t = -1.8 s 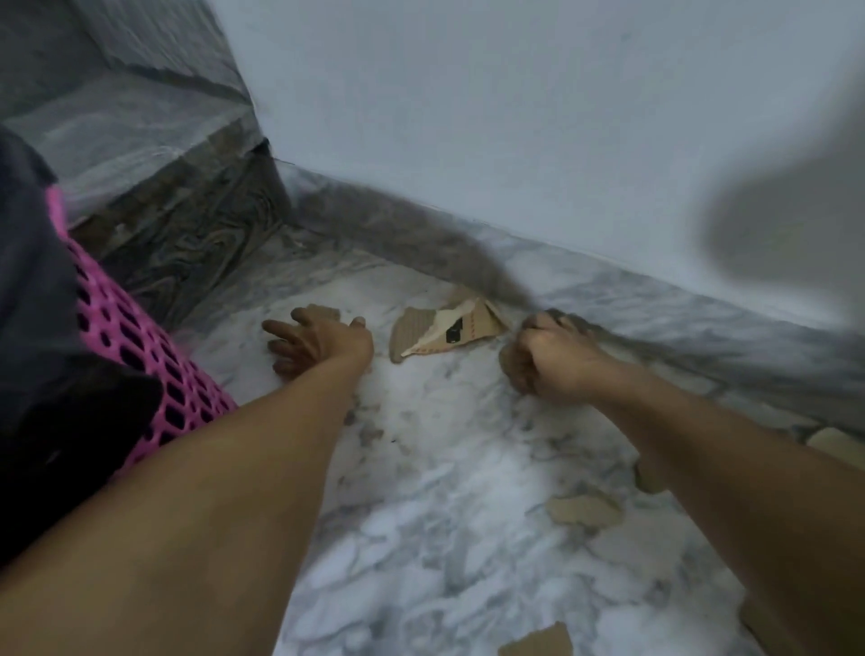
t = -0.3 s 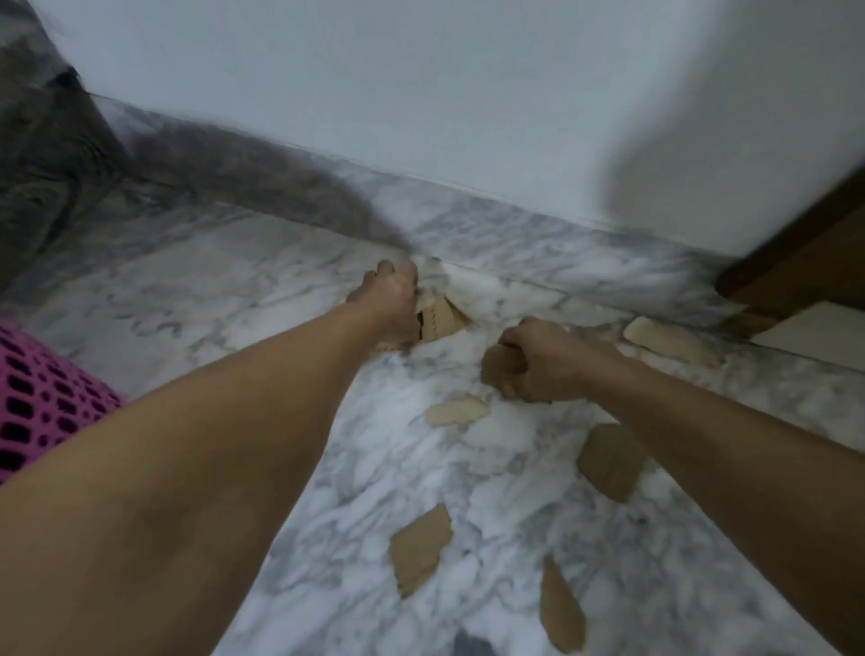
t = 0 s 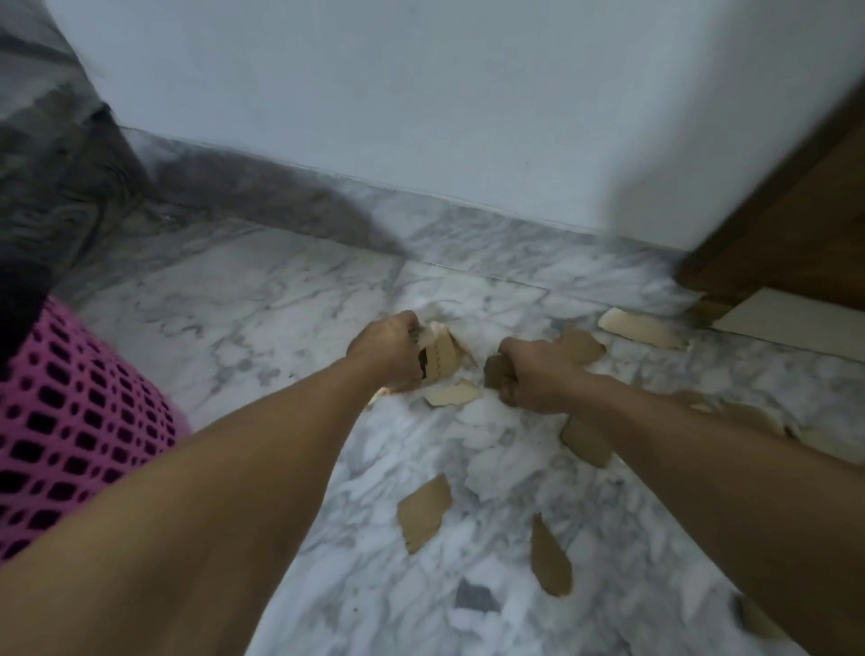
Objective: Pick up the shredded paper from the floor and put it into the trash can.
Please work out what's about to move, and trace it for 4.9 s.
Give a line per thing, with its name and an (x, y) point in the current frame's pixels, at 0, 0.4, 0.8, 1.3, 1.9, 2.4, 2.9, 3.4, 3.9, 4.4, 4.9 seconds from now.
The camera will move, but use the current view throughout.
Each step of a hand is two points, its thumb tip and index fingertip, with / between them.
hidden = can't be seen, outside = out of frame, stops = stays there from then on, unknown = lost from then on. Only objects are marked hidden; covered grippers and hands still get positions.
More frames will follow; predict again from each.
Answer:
pink mesh trash can with black liner: (68, 406) (68, 406) (68, 406) (68, 406) (68, 406) (68, 406) (68, 406) (68, 406) (68, 406) (9, 400) (323, 254)
bunch of cardboard scraps with black print: (437, 356) (509, 395) (509, 407) (482, 425) (488, 530) (477, 563) (386, 444) hidden hidden hidden hidden
bunch of small brown cardboard scraps: (499, 373) (584, 410) (585, 410) (559, 359) (556, 506) (534, 580) (545, 463) hidden hidden hidden hidden
left hand: (416, 367)/(417, 330) (483, 407)/(475, 370) (470, 408)/(474, 387) (448, 430)/(443, 409) (453, 533)/(443, 490) (422, 539)/(431, 495) (356, 417)/(331, 341) unknown
right hand: (500, 390)/(504, 366) (593, 445)/(593, 405) (591, 434)/(595, 387) (565, 372)/(563, 325) (551, 548)/(556, 513) (546, 609)/(548, 580) (533, 519)/(554, 425) unknown

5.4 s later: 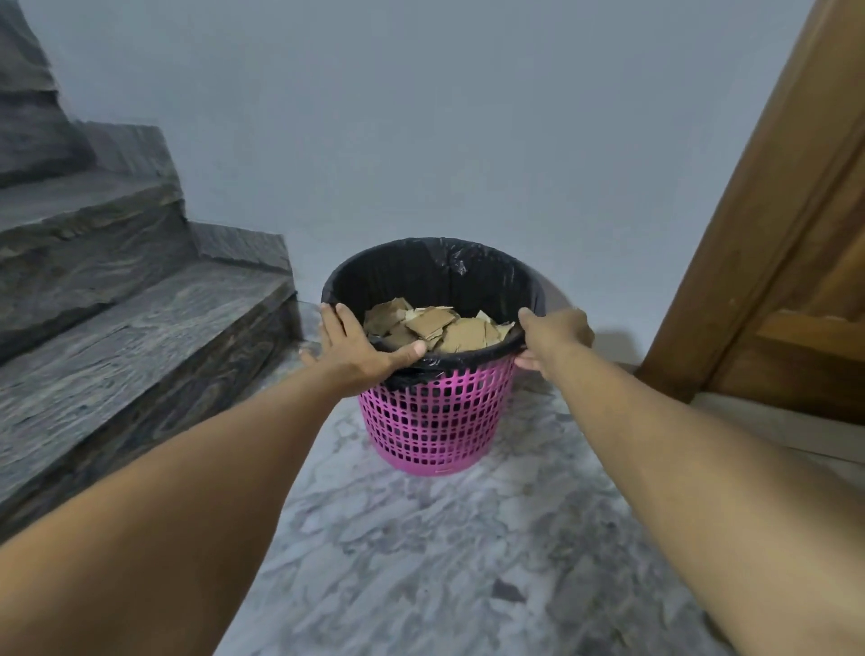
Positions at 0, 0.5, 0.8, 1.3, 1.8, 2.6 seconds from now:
pink mesh trash can with black liner: (434, 358) (436, 353) (430, 333) (427, 303) (418, 310) (434, 396)
left hand: (427, 349)/(340, 303) (399, 295)/(327, 292) (377, 253)/(342, 245) (395, 260)/(366, 242) (417, 269)/(397, 260) outside/(665, 613)
right hand: (522, 311)/(530, 325) (524, 310)/(549, 302) (522, 296)/(513, 268) (528, 301)/(532, 265) (525, 270)/(547, 285) outside

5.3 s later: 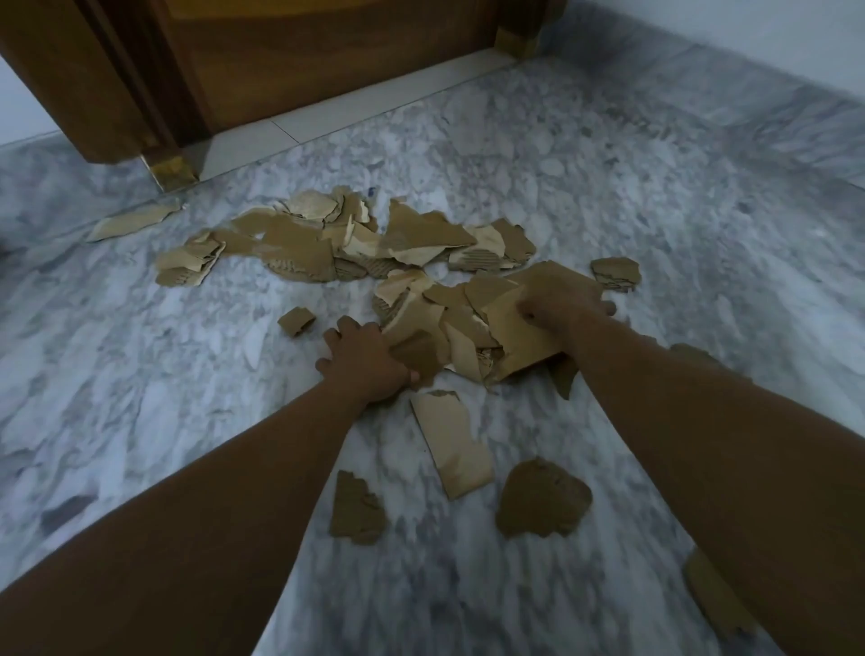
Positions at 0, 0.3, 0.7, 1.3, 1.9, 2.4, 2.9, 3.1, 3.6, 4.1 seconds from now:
bunch of torn cardboard pieces: (416, 345) (412, 340) (395, 349) outside hidden hidden hidden hidden hidden hidden
bunch of large flat cardboard pieces: (520, 322) (520, 324) (513, 330) (432, 264) hidden hidden outside hidden hidden hidden
small stack of cardboard scraps: hidden hidden hidden hidden hidden hidden outside outside outside (1, 499)
left hand: (420, 370)/(371, 330) (422, 369)/(382, 330) (407, 374)/(367, 342) (105, 373)/(72, 350) unknown
right hand: (525, 301)/(538, 299) (510, 312)/(570, 289) (503, 323)/(535, 304) (407, 256)/(459, 240) unknown

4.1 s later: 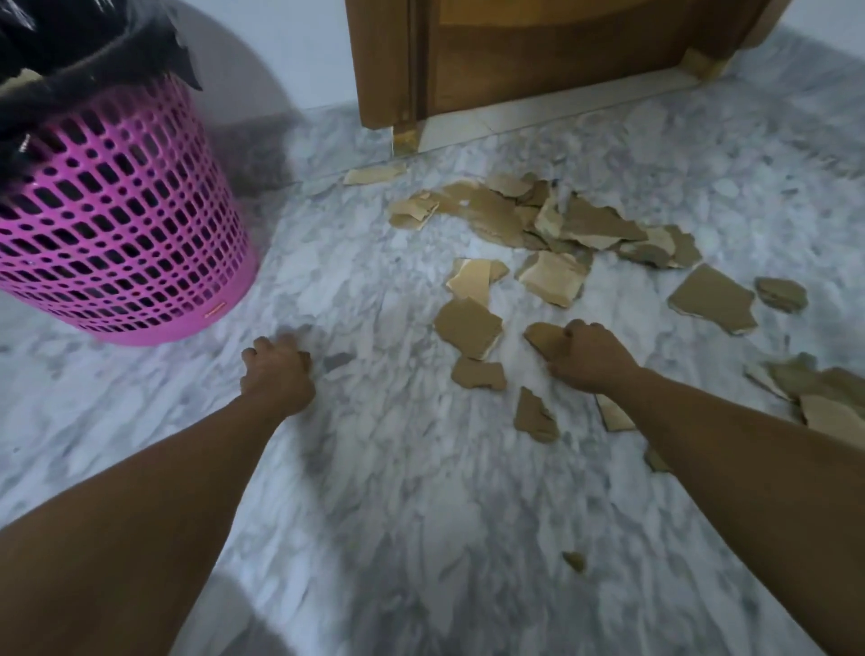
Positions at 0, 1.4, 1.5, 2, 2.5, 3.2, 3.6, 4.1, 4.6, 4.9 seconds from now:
small stack of cardboard scraps: (286, 345) (495, 359) (499, 360) (514, 379) (568, 421) (574, 422) (587, 434) (576, 433) (592, 438) (616, 454)
stack of rounded cardboard scraps: (547, 341) (599, 366) (611, 359) (661, 426) (686, 432) (682, 459) (672, 470) (681, 470) (693, 485) (804, 494)
left hand: (301, 366)/(285, 347) (498, 395)/(493, 327) (497, 395)/(495, 334) (504, 399)/(497, 351) (569, 469)/(552, 372) (563, 438)/(541, 387) (610, 473)/(583, 384) (586, 469)/(575, 395) (606, 483)/(592, 438) (628, 500)/(617, 451)
right hand: (546, 359)/(570, 342) (602, 389)/(614, 359) (614, 382)/(628, 371) (663, 443)/(677, 414) (689, 447)/(712, 431) (688, 485)/(710, 465) (679, 490)/(689, 486) (682, 498)/(697, 448) (697, 524)/(728, 479) (787, 523)/(815, 501)

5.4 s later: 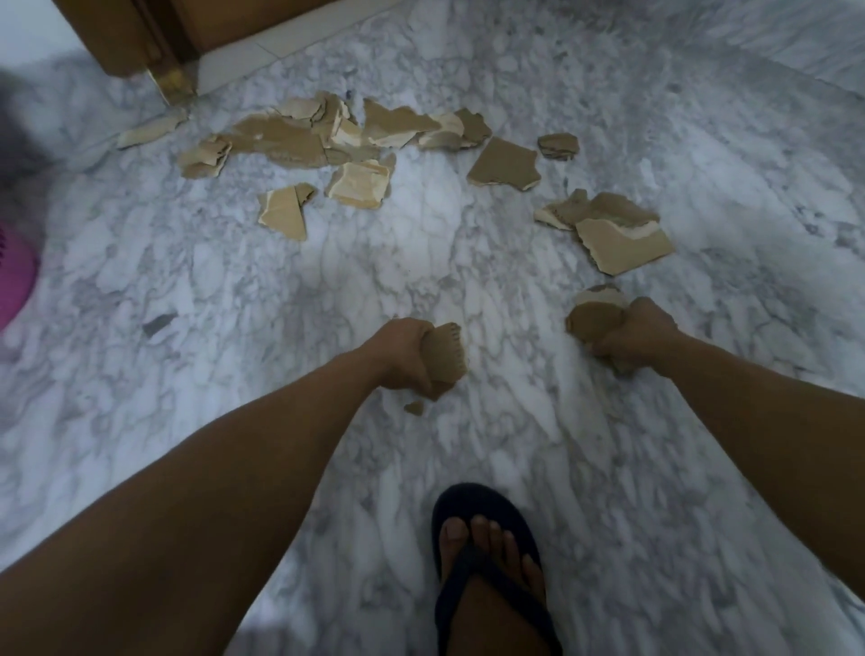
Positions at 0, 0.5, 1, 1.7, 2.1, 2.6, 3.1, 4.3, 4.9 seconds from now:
pink mesh trash can with black liner: (13, 273) (13, 273) (13, 273) (13, 273) (13, 273) (13, 273) (13, 273) outside outside
small stack of cardboard scraps: (443, 356) (434, 382) (437, 413) (399, 361) (313, 297) outside outside hidden hidden
stack of rounded cardboard scraps: (596, 318) (582, 327) (572, 328) (527, 296) (457, 248) (119, 73) outside hidden hidden
left hand: (439, 395)/(437, 351) (434, 425)/(428, 381) (415, 442)/(434, 388) (378, 393)/(382, 372) (299, 338)/(301, 316) outside outside outside outside
right hand: (588, 346)/(628, 316) (567, 362)/(601, 334) (559, 363)/(593, 336) (511, 338)/(541, 311) (443, 292)/(466, 268) (104, 122)/(148, 73) outside outside outside

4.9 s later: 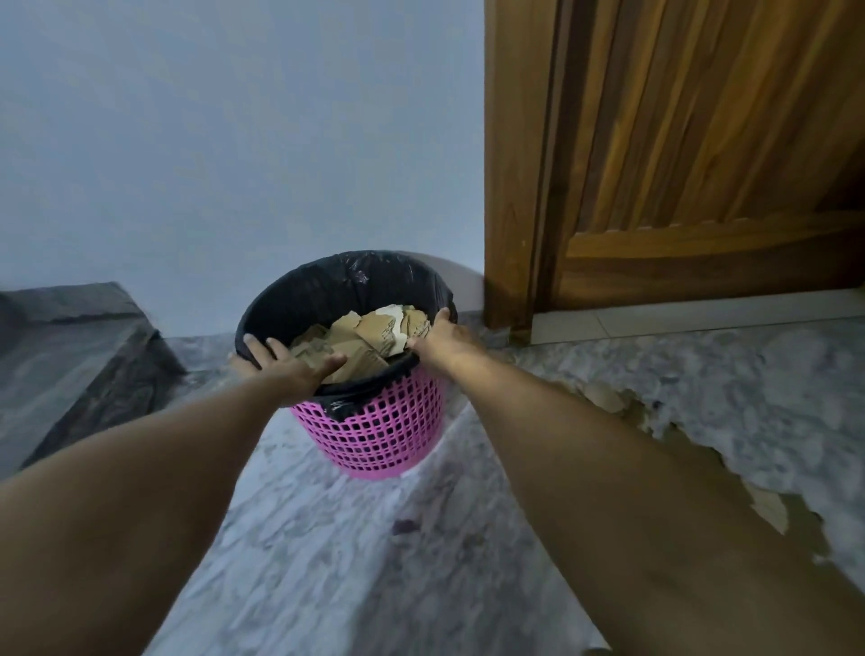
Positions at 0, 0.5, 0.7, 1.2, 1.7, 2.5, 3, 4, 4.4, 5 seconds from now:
pink mesh trash can with black liner: (354, 368) (345, 362) (389, 385) stops
bunch of angular cardboard scraps: (541, 494) (541, 494) (541, 494) (541, 494) (545, 494) (583, 459) (591, 437) (550, 346) (408, 254) (349, 362)
bunch of pale cardboard scraps: (618, 517) (618, 517) (618, 517) (618, 517) (613, 500) (658, 477) (651, 474) (642, 390) (500, 268) (381, 314)
left hand: (345, 352)/(268, 337) (420, 317)/(406, 304) (487, 328)/(478, 313) (562, 464)/(561, 419) (539, 494)/(548, 468) (575, 457)/(582, 447) (599, 453)/(585, 407) (549, 358)/(537, 327) (407, 263)/(393, 231) (348, 302)/(326, 282)
right hand: (411, 333)/(445, 304) (429, 334)/(441, 317) (516, 370)/(523, 370) (649, 467)/(670, 446) (605, 523)/(646, 483) (651, 489)/(695, 446) (648, 484)/(688, 457) (638, 397)/(669, 366) (517, 274)/(526, 245) (420, 272)/(423, 265)

